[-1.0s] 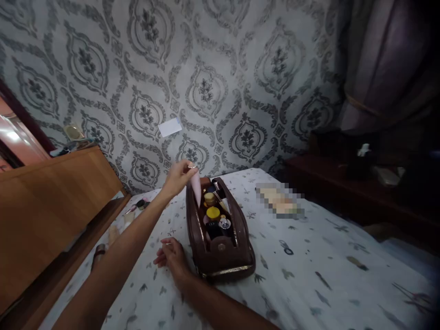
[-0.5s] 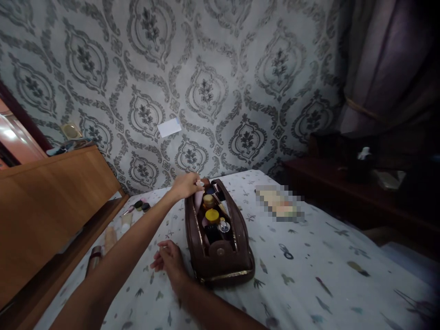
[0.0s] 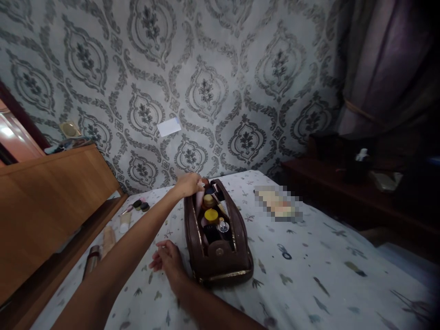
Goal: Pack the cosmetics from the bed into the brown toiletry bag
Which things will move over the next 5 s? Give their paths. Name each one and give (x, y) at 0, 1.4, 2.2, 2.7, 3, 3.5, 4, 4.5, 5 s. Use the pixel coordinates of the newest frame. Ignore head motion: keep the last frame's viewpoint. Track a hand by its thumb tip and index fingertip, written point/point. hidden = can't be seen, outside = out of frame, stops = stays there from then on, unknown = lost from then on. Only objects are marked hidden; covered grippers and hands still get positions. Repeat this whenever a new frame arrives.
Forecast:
peach cosmetic tube: (109, 239) (109, 239) (109, 239) (109, 239) (109, 239) (109, 235) (118, 238) (117, 241) (124, 237)
left hand: (202, 189)/(200, 188) (201, 174)/(202, 185) (155, 233)/(162, 238) (145, 234)/(148, 240) (111, 243)/(109, 238) (110, 250)/(106, 241) (118, 236)/(115, 235) (126, 237)/(119, 237) (128, 241)/(127, 234)
right hand: (155, 243)/(157, 246) (156, 242)/(157, 246) (149, 248)/(152, 250) (145, 251)/(149, 251) stops

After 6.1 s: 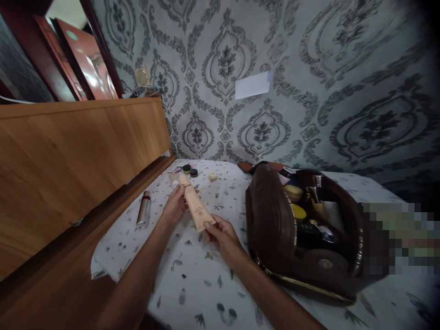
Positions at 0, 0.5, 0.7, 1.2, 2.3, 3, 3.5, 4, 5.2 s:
peach cosmetic tube: (196, 205) (198, 205) (199, 205) (195, 203) (196, 205) (204, 202) (213, 194) (345, 150) hidden
left hand: (184, 183)/(188, 186) (187, 185)/(189, 185) (185, 184)/(190, 184) (178, 182)/(183, 182) (182, 185)/(185, 182) (190, 180)/(191, 175) (201, 165)/(199, 160) (329, 100)/(297, 102) unknown
right hand: (204, 220)/(201, 221) (213, 211)/(204, 218) (216, 208)/(204, 218) (214, 208)/(205, 216) (203, 226)/(211, 209) (206, 226)/(212, 215) (207, 224)/(215, 212) (208, 224)/(211, 214) (204, 222)/(209, 216)

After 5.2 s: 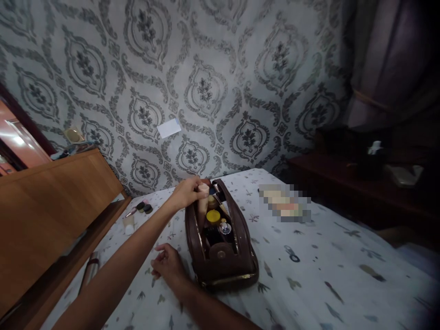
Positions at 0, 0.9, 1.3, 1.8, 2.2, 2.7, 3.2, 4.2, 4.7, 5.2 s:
cream tube with white cap: (129, 223) (129, 223) (129, 223) (129, 223) (129, 223) (129, 223) (129, 223) (128, 224) (129, 223) (139, 231)

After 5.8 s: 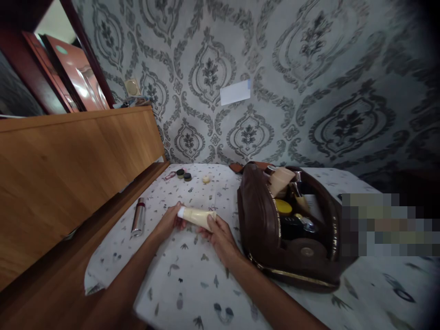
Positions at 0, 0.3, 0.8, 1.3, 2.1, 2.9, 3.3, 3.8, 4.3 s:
left hand: (182, 202)/(187, 214) (181, 203)/(188, 208) (181, 201)/(185, 208) (179, 202)/(185, 204) (178, 202)/(179, 200) (180, 201)/(182, 199) (182, 200)/(184, 198) (183, 202)/(186, 201) (184, 206)/(186, 203)
right hand: (207, 214)/(203, 215) (207, 213)/(203, 216) (206, 213)/(201, 218) (207, 213)/(204, 215) (200, 223)/(207, 211) (201, 220)/(207, 207) (202, 215)/(203, 211) (202, 216)/(203, 210) (205, 214)/(209, 205)

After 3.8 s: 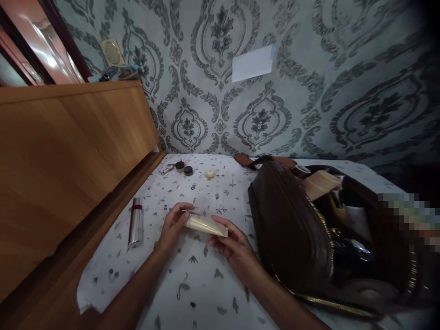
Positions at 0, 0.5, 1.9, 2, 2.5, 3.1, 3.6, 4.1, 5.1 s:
cream tube with white cap: (206, 225) (208, 224) (335, 211) outside hidden outside outside (396, 250) (386, 250)
left hand: (189, 211)/(192, 208) (191, 218)/(192, 211) (274, 180)/(255, 160) (323, 170)/(294, 147) (409, 191)/(400, 175) (354, 216)/(366, 212) (348, 222)/(358, 216) (330, 226)/(335, 219) (330, 235)/(329, 224)
right hand: (215, 232)/(213, 218) (220, 229)/(219, 211) (235, 219)/(215, 221) (236, 220)/(215, 222) (232, 218)/(215, 223) (233, 219)/(212, 223) (233, 219)/(213, 224) (236, 221)/(215, 225) (233, 222)/(213, 226)

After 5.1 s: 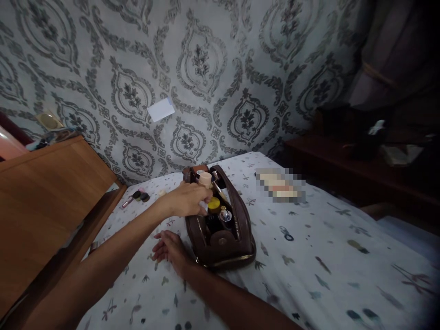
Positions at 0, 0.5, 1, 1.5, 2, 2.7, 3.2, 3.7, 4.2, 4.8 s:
peach cosmetic tube: (205, 182) (205, 187) (201, 188) (204, 191) (205, 195) (209, 189) stops
left hand: (205, 212)/(207, 205) (206, 180)/(206, 178) (203, 180)/(207, 176) (207, 182)/(206, 181) (208, 186)/(210, 182) (206, 192)/(198, 189) (201, 211)/(194, 206) (208, 212)/(201, 206) (204, 213)/(204, 206) (206, 209)/(205, 205)

